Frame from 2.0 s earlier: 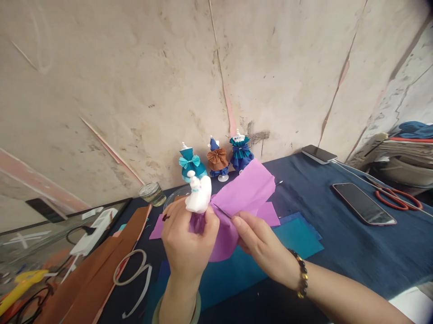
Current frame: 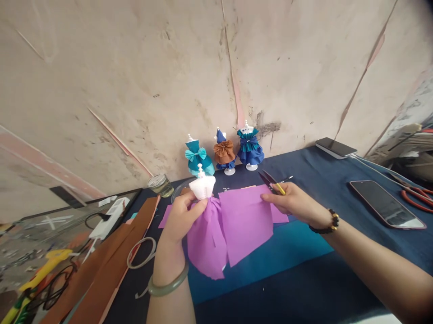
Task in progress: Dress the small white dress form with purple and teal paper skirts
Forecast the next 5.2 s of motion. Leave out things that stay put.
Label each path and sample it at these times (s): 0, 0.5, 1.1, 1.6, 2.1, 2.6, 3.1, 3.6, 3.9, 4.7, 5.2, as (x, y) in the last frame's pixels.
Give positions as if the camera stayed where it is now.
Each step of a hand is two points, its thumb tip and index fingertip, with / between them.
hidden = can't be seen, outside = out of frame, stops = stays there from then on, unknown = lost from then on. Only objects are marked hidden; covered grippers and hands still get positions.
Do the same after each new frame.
white dress form with purple skirt: (206, 221) (213, 213) (211, 211) (203, 202) (201, 200) (196, 198) (198, 199) (222, 216) (228, 220) (268, 198) (275, 178)
square purple paper offcut: (246, 221) (280, 181) (274, 180) (278, 185) stops
yellow and black thread snips: (274, 184) (290, 169) (291, 175) (292, 181) stops
left hand: (208, 200)/(212, 195) (209, 197)/(214, 191) (210, 191)/(208, 189) (203, 184)/(202, 181) (195, 181)/(192, 179) (185, 181)/(182, 181) (188, 181)/(187, 179) (199, 189)/(221, 190) (217, 199)/(230, 196) (245, 237)/(248, 234) (270, 232)/(271, 222)
right hand: (260, 197)/(281, 198) (285, 173)/(289, 179) (276, 181)/(278, 178) (216, 212)/(228, 221) (217, 217)/(234, 224) (217, 219)/(221, 212) (214, 232)/(224, 246) (228, 200)/(228, 192) (223, 205)/(228, 204) (273, 167)/(263, 165) (275, 152)/(266, 152)

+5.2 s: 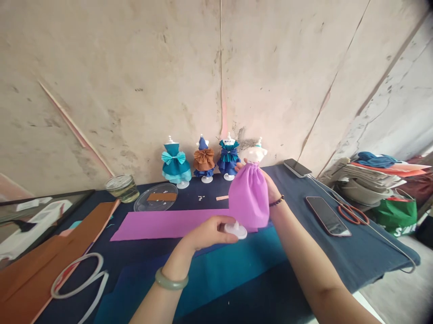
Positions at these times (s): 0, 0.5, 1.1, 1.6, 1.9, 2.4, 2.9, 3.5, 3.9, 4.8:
white dress form with purple skirt: (250, 189) (229, 172) (242, 182) (238, 184) (237, 192) (221, 209) (218, 204) (218, 203) (220, 201) (216, 176)
left hand: (241, 240)/(242, 231) (231, 215)/(226, 207) (227, 205)/(229, 203) (221, 207)/(219, 209) (201, 196)/(201, 189) (217, 201)/(216, 193) (212, 199)/(210, 194) (214, 199)/(211, 194) (206, 195)/(200, 189) (164, 186)/(162, 187)
right hand: (252, 165)/(243, 165) (252, 162)/(250, 154) (258, 159)/(252, 157) (254, 161)/(248, 158) (247, 166)/(241, 162) (220, 189)/(222, 167) (219, 195)/(213, 184) (217, 197)/(211, 189) (222, 191)/(219, 185) (216, 168)/(217, 164)

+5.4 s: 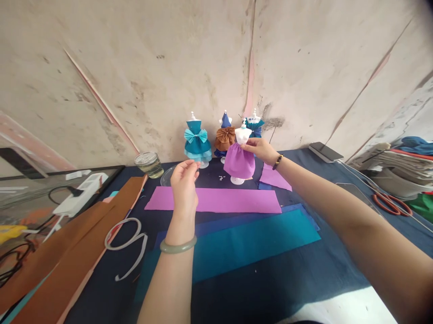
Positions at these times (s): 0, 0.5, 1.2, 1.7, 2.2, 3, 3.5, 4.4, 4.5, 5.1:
white dress form with purple skirt: (240, 156) (230, 167) (234, 170) (234, 171) (233, 173) (244, 159) (243, 174) (258, 151) (257, 152) (252, 157)
left hand: (197, 163)/(194, 162) (221, 166)/(221, 153) (220, 166)/(225, 157) (220, 164)/(226, 157) (216, 165)/(224, 150) (213, 160)/(211, 153) (239, 172)/(231, 156) (227, 166)/(225, 165) (232, 170)/(226, 164) (229, 179)/(222, 164)
right hand: (239, 147)/(239, 147) (227, 157)/(220, 152) (227, 160)/(222, 160) (225, 160)/(221, 162) (232, 154)/(226, 158) (249, 140)/(244, 148) (243, 161)/(239, 165) (273, 129)/(267, 136) (271, 131)/(265, 138) (265, 137)/(260, 144)

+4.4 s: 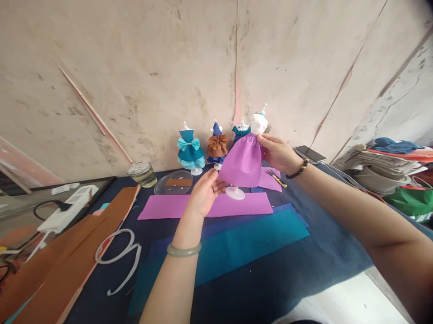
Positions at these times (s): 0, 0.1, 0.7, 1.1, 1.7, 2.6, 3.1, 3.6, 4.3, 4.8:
white dress form with purple skirt: (246, 155) (245, 156) (241, 161) (237, 167) (235, 168) (232, 157) (226, 163) stops
left hand: (219, 170)/(217, 170) (224, 174)/(218, 169) (222, 183)/(214, 169) (226, 175)/(221, 170) (222, 177)/(221, 177) (205, 174)/(197, 171) (202, 175)/(196, 172) (205, 177)/(199, 173) (210, 179)/(205, 173) (210, 179)/(204, 174)
right hand: (257, 135)/(253, 142) (255, 137)/(252, 144) (250, 143)/(247, 149) (238, 152)/(236, 158) (235, 153)/(233, 156) (236, 143)/(231, 146) (226, 153)/(222, 153) (227, 153)/(224, 152) (226, 156)/(221, 151) (226, 157)/(223, 156)

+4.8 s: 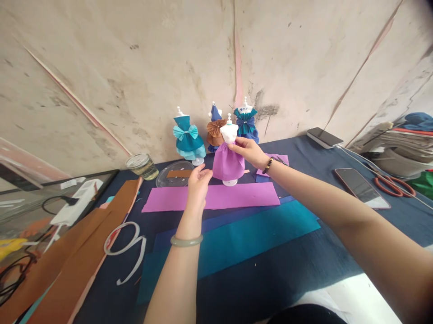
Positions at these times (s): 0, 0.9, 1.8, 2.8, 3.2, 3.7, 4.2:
white dress form with purple skirt: (229, 156) (227, 156) (236, 140) (227, 154) stops
right hand: (227, 146)/(224, 144) (225, 145)/(221, 139) (236, 128)/(233, 127) (226, 143)/(223, 140) (228, 144)/(226, 144) (228, 146)/(227, 138) (256, 204)/(257, 205)

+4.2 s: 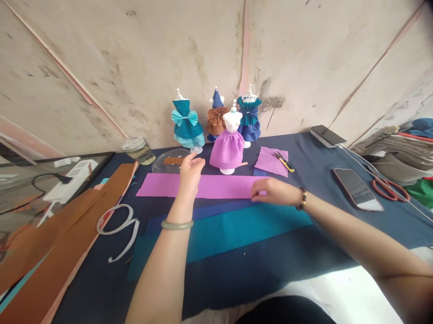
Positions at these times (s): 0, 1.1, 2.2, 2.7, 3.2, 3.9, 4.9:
teal paper sheet: (223, 230) (227, 220) (228, 222) (220, 240) (226, 237) (214, 222) (218, 227)
left hand: (204, 160)/(197, 152) (233, 207)/(232, 200) (231, 212)/(232, 211) (250, 280)/(244, 270) (172, 226)/(173, 217) (147, 207)/(148, 205) (222, 155)/(219, 152)
right hand: (251, 197)/(251, 198) (249, 200)/(247, 197) (261, 215)/(258, 211) (262, 192)/(258, 190) (263, 195)/(261, 195) (264, 190)/(258, 188) (259, 192)/(255, 189)

